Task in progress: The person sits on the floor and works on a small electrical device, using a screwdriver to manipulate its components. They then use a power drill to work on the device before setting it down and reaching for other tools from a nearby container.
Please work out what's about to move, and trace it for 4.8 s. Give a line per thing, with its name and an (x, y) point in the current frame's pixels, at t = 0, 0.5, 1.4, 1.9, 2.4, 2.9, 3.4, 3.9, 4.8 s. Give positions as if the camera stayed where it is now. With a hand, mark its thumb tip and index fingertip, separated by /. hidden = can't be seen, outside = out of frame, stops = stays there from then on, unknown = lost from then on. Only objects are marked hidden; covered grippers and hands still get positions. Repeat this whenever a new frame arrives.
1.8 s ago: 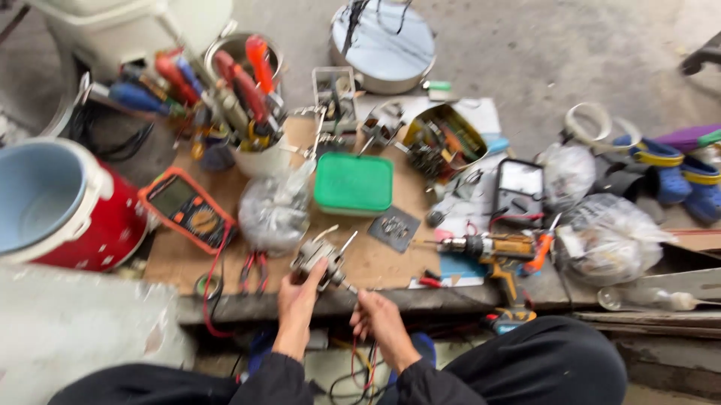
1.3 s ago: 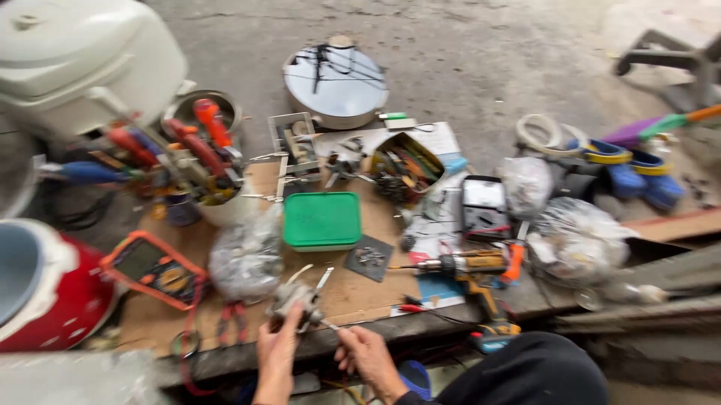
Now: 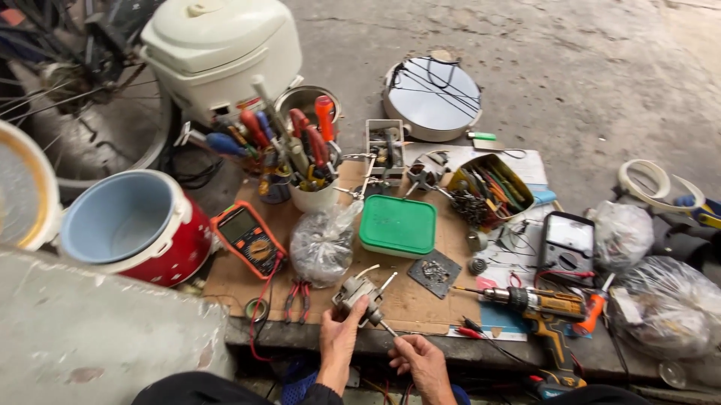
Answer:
small metal fan motor: (358, 299) (363, 298) hidden hidden (335, 315) (345, 303) stops
yellow and black cordless drill: (544, 309) (544, 309) (544, 309) (544, 309) (544, 309) (544, 309) (549, 301) outside outside
right hand: (400, 342)/(395, 343) (397, 343)/(396, 342) (496, 224)/(499, 220) (479, 222)/(480, 229) (572, 176)/(565, 172) (571, 322)/(575, 316) (531, 333)/(553, 325) outside outside

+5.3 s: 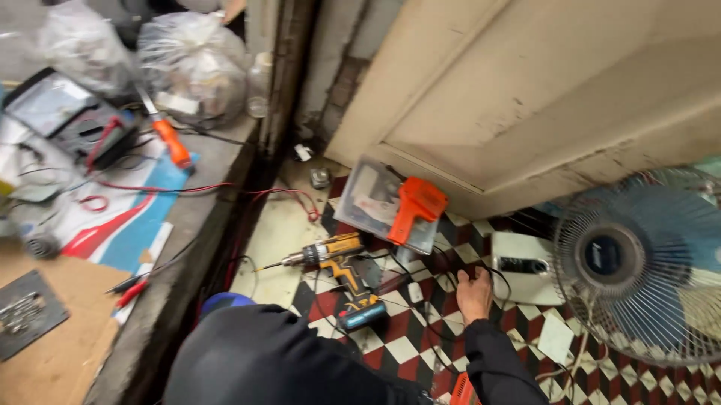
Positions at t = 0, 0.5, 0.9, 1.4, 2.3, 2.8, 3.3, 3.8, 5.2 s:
blue-bladed table fan: (631, 264) (631, 264) (631, 264) (631, 264) (631, 264) (613, 197) (639, 194) (629, 205) (629, 257)
right hand: (464, 270)/(480, 268) (538, 259)/(555, 255) (552, 233)/(555, 245) (570, 238)/(564, 248) (718, 255)/(705, 250) outside outside outside (537, 248)/(550, 250)

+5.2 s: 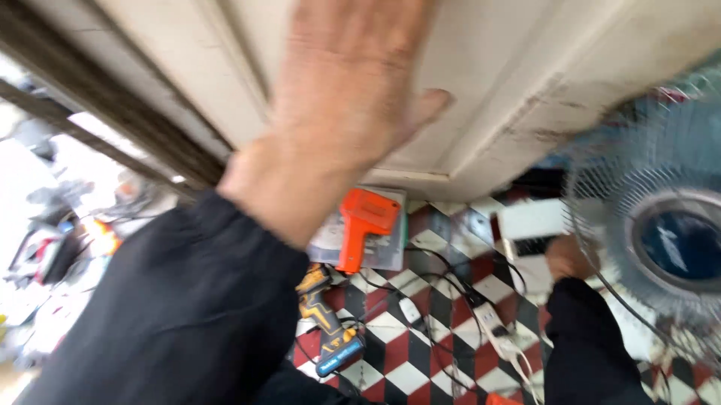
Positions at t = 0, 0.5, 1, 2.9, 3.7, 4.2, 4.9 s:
black analog multimeter: hidden hidden (6, 338) (106, 293) (171, 286) stops
left hand: (450, 98)/outside (193, 219)/(146, 102) outside outside outside outside outside
right hand: (558, 250)/(573, 248) (461, 281)/(463, 296) outside/(261, 384) (72, 329)/(113, 266) outside/(28, 291) unknown

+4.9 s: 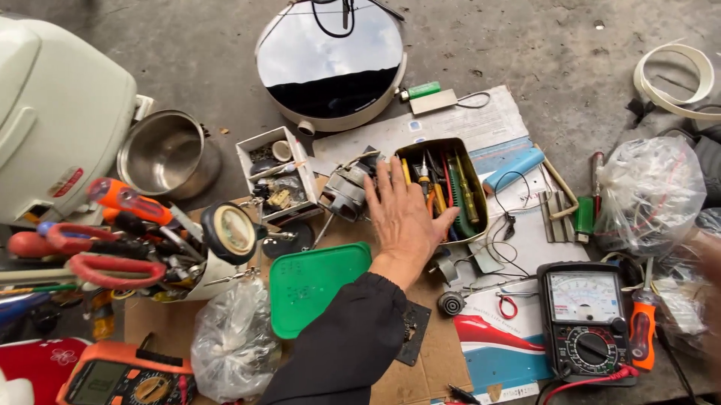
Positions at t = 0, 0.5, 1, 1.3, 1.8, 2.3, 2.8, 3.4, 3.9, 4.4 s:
metal tweezers: hidden hidden hidden (459, 106) (458, 114) (492, 119) (538, 218) (476, 186) (439, 167) (465, 158)
green lighter: (421, 90) (421, 90) (421, 90) (421, 90) (410, 75) (413, 69) stops
left hand: (457, 210)/(417, 194) (414, 203)/(420, 195) (416, 259)/(405, 241) (422, 298)/(399, 257) (425, 308)/(398, 257) (425, 310)/(401, 261) (419, 305)/(398, 255) stops
right hand: (572, 189)/(553, 205) (426, 183)/(444, 190) (435, 163)/(445, 174) (465, 117)/(466, 108) (479, 127)/(481, 121) (526, 139)/(531, 137) (540, 180)/(518, 178) (409, 187)/(434, 188) (446, 184)/(459, 186) (467, 174)/(462, 173)

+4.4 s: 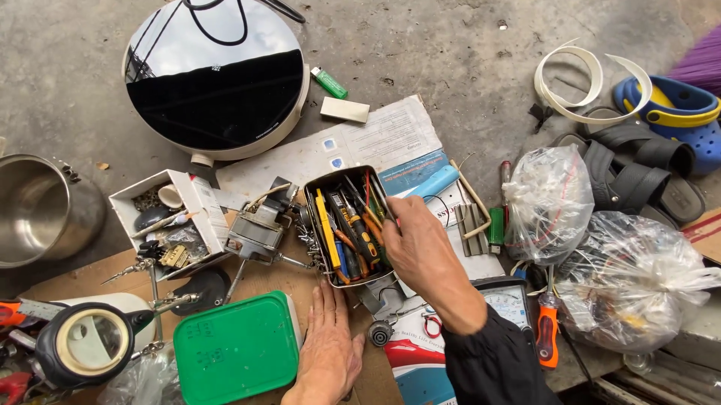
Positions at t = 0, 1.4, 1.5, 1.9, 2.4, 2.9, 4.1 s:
metal tweezers: (383, 202) (392, 260) (387, 260) (384, 252) hidden hidden hidden
orange-handled pliers: (357, 231) (357, 231) (357, 231) (357, 231) (359, 231) (352, 261) (340, 231)
left hand: (357, 341)/(332, 289) (362, 339)/(333, 289) (361, 339)/(333, 289) (359, 339)/(332, 290) (363, 336)/(331, 287) (358, 341)/(342, 320) (377, 292)/(373, 247)
right hand: (387, 221)/(382, 218) (412, 275)/(414, 277) (407, 266)/(417, 270) (399, 255)/(402, 263) (370, 247)/(375, 254) (358, 233)/(362, 240) (401, 243)/(407, 246)

